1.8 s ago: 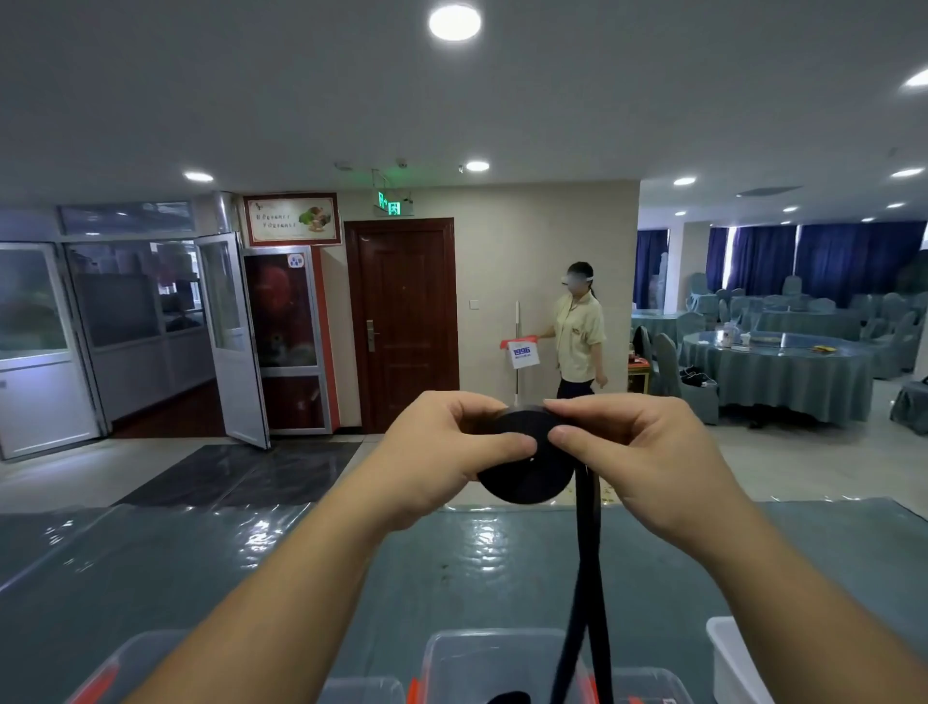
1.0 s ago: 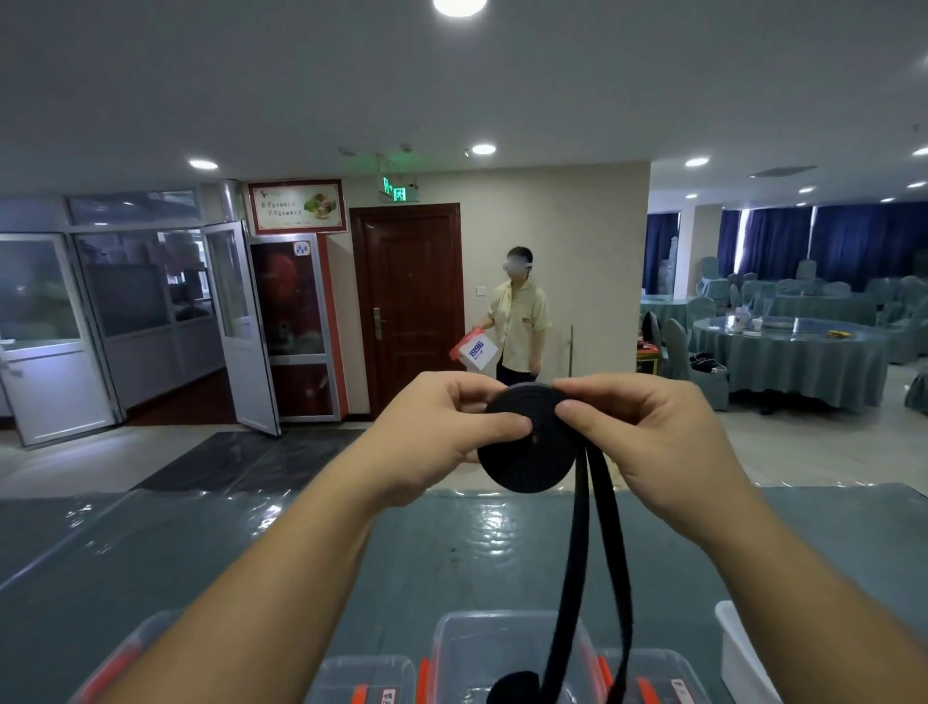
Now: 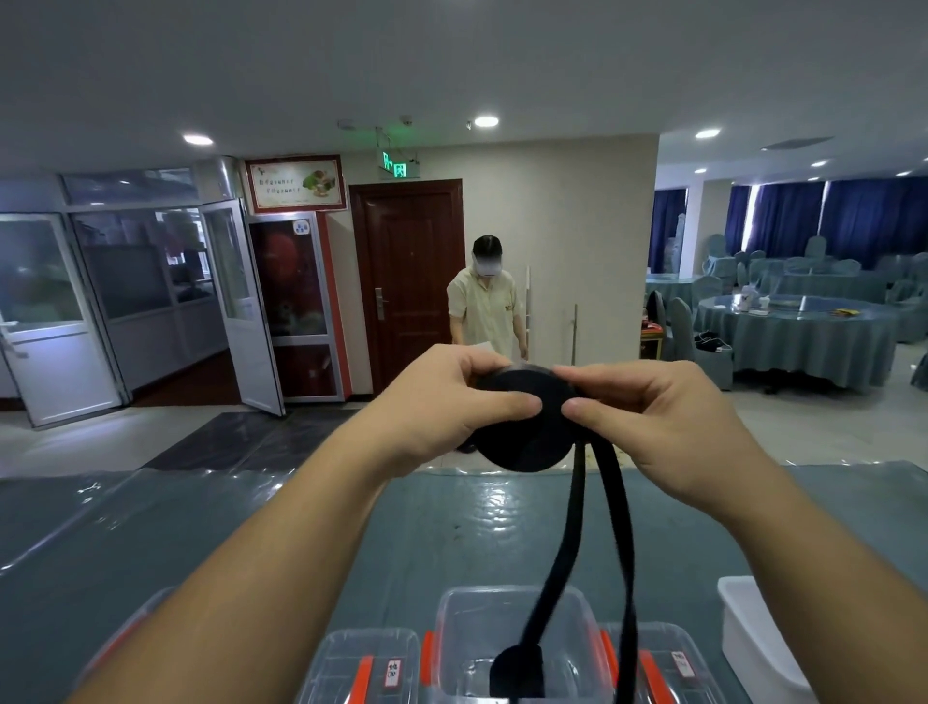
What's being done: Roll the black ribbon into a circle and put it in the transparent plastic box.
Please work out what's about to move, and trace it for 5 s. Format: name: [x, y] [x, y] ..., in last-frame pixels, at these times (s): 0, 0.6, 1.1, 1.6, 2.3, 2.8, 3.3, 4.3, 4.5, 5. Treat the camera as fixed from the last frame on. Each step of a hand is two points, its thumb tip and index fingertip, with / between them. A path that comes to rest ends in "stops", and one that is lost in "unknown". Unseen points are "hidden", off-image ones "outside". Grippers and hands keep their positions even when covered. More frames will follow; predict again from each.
black ribbon: [526, 425] [528, 400] [529, 427] [535, 415] [534, 428] [538, 426] [524, 408] [452, 411] [452, 414] [487, 430]
left hand: [536, 398]/[538, 388] [520, 380]/[524, 367] [535, 383]/[544, 383] [531, 381]/[540, 373] [537, 399]/[547, 357] [540, 402]/[546, 349] [522, 384]/[536, 336] [449, 385]/[449, 345] [447, 389]/[448, 350] [487, 410]/[493, 367]
right hand: [570, 405]/[553, 366] [587, 393]/[579, 352] [579, 405]/[564, 365] [589, 396]/[582, 361] [585, 401]/[575, 368] [594, 403]/[583, 368] [574, 501]/[576, 473] [616, 524]/[601, 517] [638, 503]/[619, 495] [624, 502]/[621, 475]

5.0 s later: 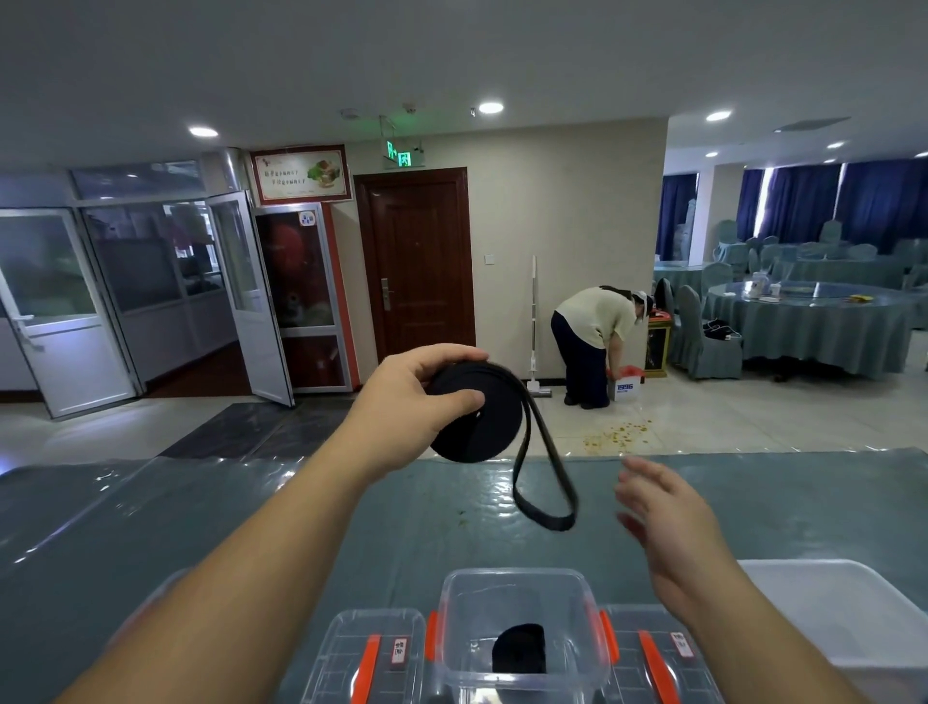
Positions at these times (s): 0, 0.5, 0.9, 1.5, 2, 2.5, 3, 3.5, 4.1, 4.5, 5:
black ribbon: [481, 414] [511, 428] [520, 413] [520, 414] [515, 389] [517, 407] [520, 391] [530, 405] [549, 431] [571, 460] [559, 552]
left hand: [482, 394]/[488, 353] [512, 411]/[517, 357] [508, 389]/[508, 384] [505, 367]/[523, 388] [502, 368]/[512, 364] [516, 398]/[518, 375] [517, 388]/[521, 372] [524, 402]/[530, 385] [547, 425]/[547, 411] [567, 453]/[563, 443] [523, 522]/[543, 528]
right hand: [617, 483]/[615, 458] [545, 391]/[535, 365] [562, 380]/[554, 355] [560, 376]/[552, 350] [561, 374]/[556, 339] [562, 378]/[557, 352] [570, 383]/[566, 355] [595, 390]/[577, 367] [610, 423]/[596, 397] [633, 463]/[625, 446] [598, 551]/[593, 520]

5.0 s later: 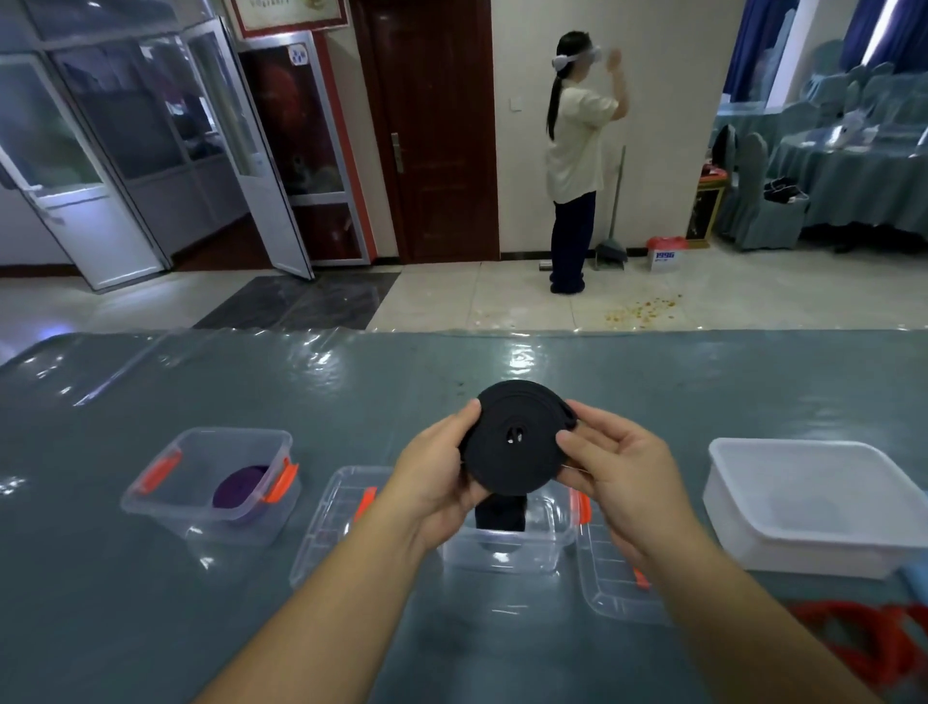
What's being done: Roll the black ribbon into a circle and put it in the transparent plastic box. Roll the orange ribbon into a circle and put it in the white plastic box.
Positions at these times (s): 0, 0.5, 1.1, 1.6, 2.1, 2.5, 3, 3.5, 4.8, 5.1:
black ribbon: [516, 437] [493, 465] [500, 507] [509, 518] [505, 523] [506, 523] [498, 507] stops
orange ribbon: [858, 639] [858, 639] [858, 639] [858, 639] [858, 639] [858, 639] [858, 639] [858, 639] [858, 639] [869, 675]
left hand: [478, 405]/[504, 411] [461, 437]/[479, 447] [478, 493]/[479, 484] [490, 503]/[484, 497] [485, 505]/[478, 497] [478, 503]/[485, 504] [478, 506]/[488, 493] [462, 526]/[463, 498] outside/[806, 667] outside/[852, 673]
right hand: [560, 437]/[562, 404] [511, 456]/[513, 435] [521, 498]/[517, 482] [532, 503]/[526, 494] [528, 504]/[524, 495] [529, 507]/[529, 505] [515, 505]/[516, 498] [513, 529]/[508, 498] outside outside

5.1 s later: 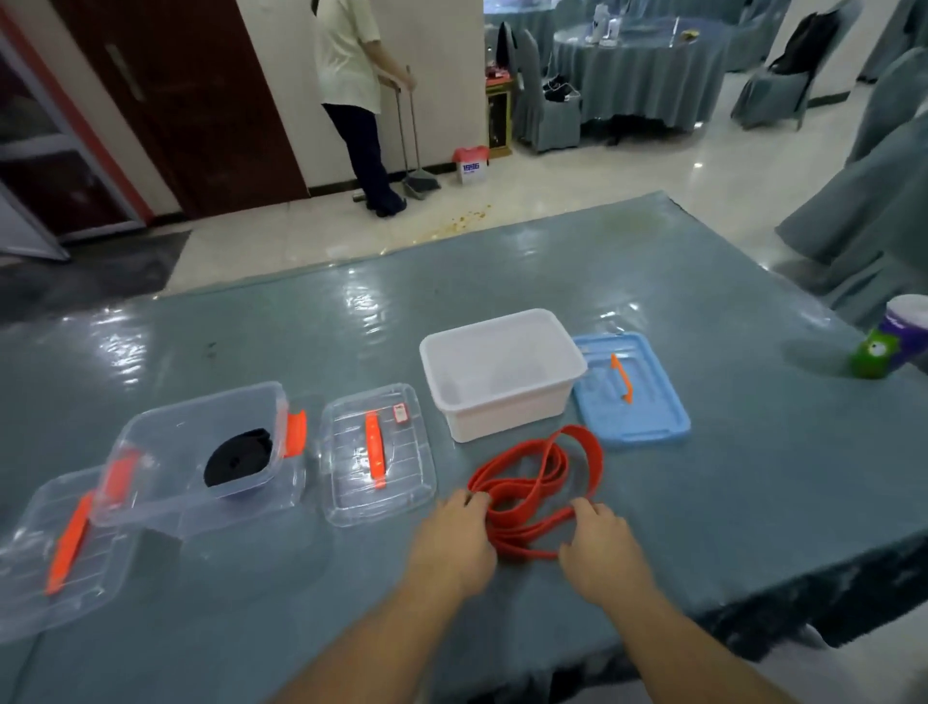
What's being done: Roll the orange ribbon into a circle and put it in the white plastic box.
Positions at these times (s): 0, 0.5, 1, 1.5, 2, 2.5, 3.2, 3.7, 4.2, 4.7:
orange ribbon: [534, 491] [539, 499] [534, 510] [522, 486] [524, 448] [492, 275] [531, 154] [516, 117] [523, 97] [534, 80]
left hand: [478, 538]/[489, 500] [481, 538]/[485, 515] [494, 561]/[501, 528] [485, 507]/[484, 499] [504, 410]/[486, 375] [505, 224]/[500, 185] outside outside outside outside
right hand: [566, 547]/[574, 509] [592, 556]/[594, 520] [612, 533]/[594, 511] [577, 470]/[581, 457] [504, 332]/[505, 321] [491, 92]/[486, 126] outside outside outside outside

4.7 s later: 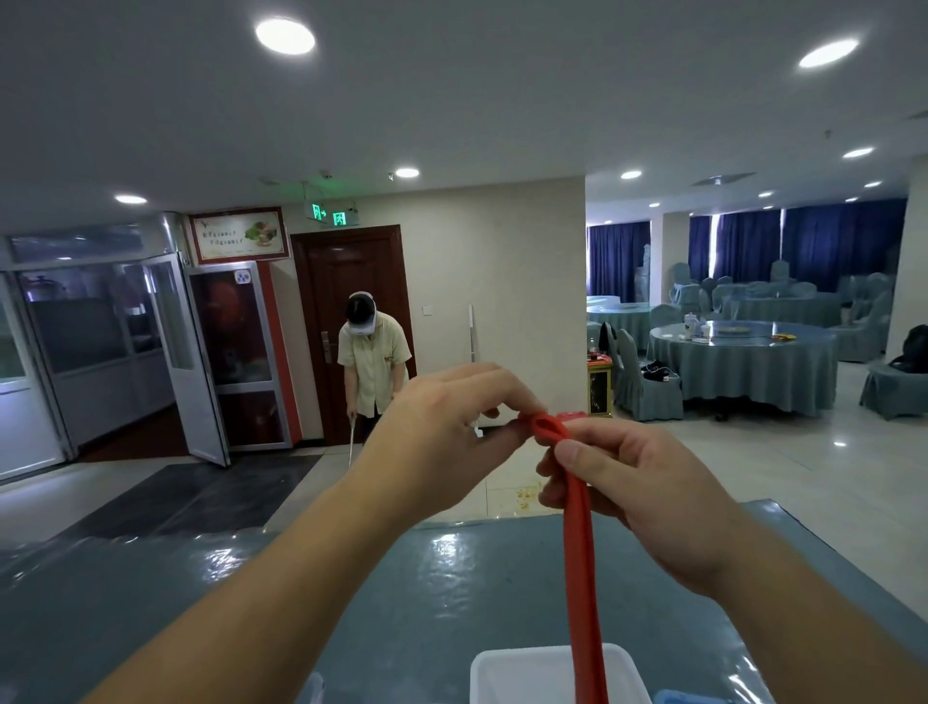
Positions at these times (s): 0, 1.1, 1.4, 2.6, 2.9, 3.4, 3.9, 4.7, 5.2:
orange ribbon: [568, 472] [563, 433] [554, 425] [558, 431] [560, 442] [551, 445] [543, 452] [532, 402] [541, 408]
left hand: [532, 417]/[538, 401] [544, 410]/[549, 379] [540, 422]/[527, 414] [549, 435]/[543, 394] [565, 456]/[547, 430] [539, 438]/[538, 407] [539, 451]/[541, 428] [513, 393]/[532, 386] [530, 409]/[539, 391]
right hand: [570, 447]/[534, 440] [572, 397]/[540, 392] [571, 418]/[555, 402] [581, 423]/[563, 407] [568, 449]/[554, 411] [572, 459]/[560, 423] [549, 474]/[545, 421] [552, 416]/[546, 374] [568, 417]/[556, 376]

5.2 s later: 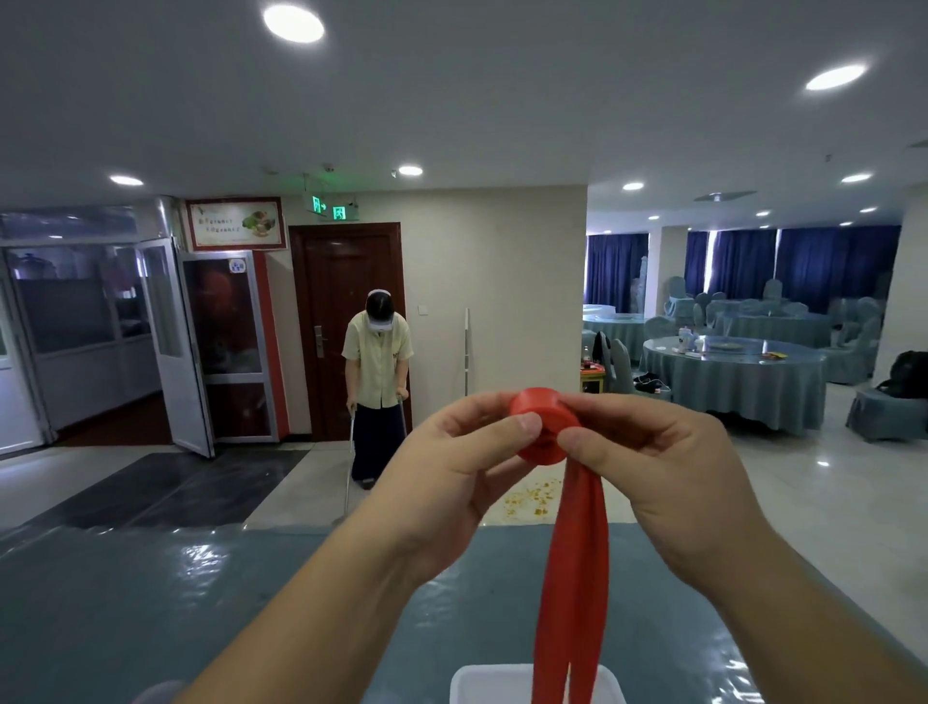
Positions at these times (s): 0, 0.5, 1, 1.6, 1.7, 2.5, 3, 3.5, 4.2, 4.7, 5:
orange ribbon: [545, 428] [554, 422] [558, 422] [557, 420] [557, 430] [553, 409] [563, 420] [566, 443] [562, 418] [568, 433] [573, 431]
left hand: [533, 429]/[543, 409] [533, 420]/[546, 403] [543, 419]/[554, 401] [546, 422]/[549, 396] [545, 415]/[554, 398] [551, 416]/[543, 381] [558, 421]/[554, 399] [564, 432]/[557, 414] [554, 417]/[556, 395] [566, 432]/[560, 399] [567, 420]/[561, 401]
right hand: [575, 442]/[563, 395] [584, 439]/[575, 387] [592, 435]/[579, 381] [585, 425]/[568, 376] [585, 437]/[564, 386] [584, 425]/[571, 373] [605, 421]/[579, 374] [588, 441]/[569, 397] [594, 433]/[584, 379] [605, 446]/[584, 388] [617, 443]/[598, 386]

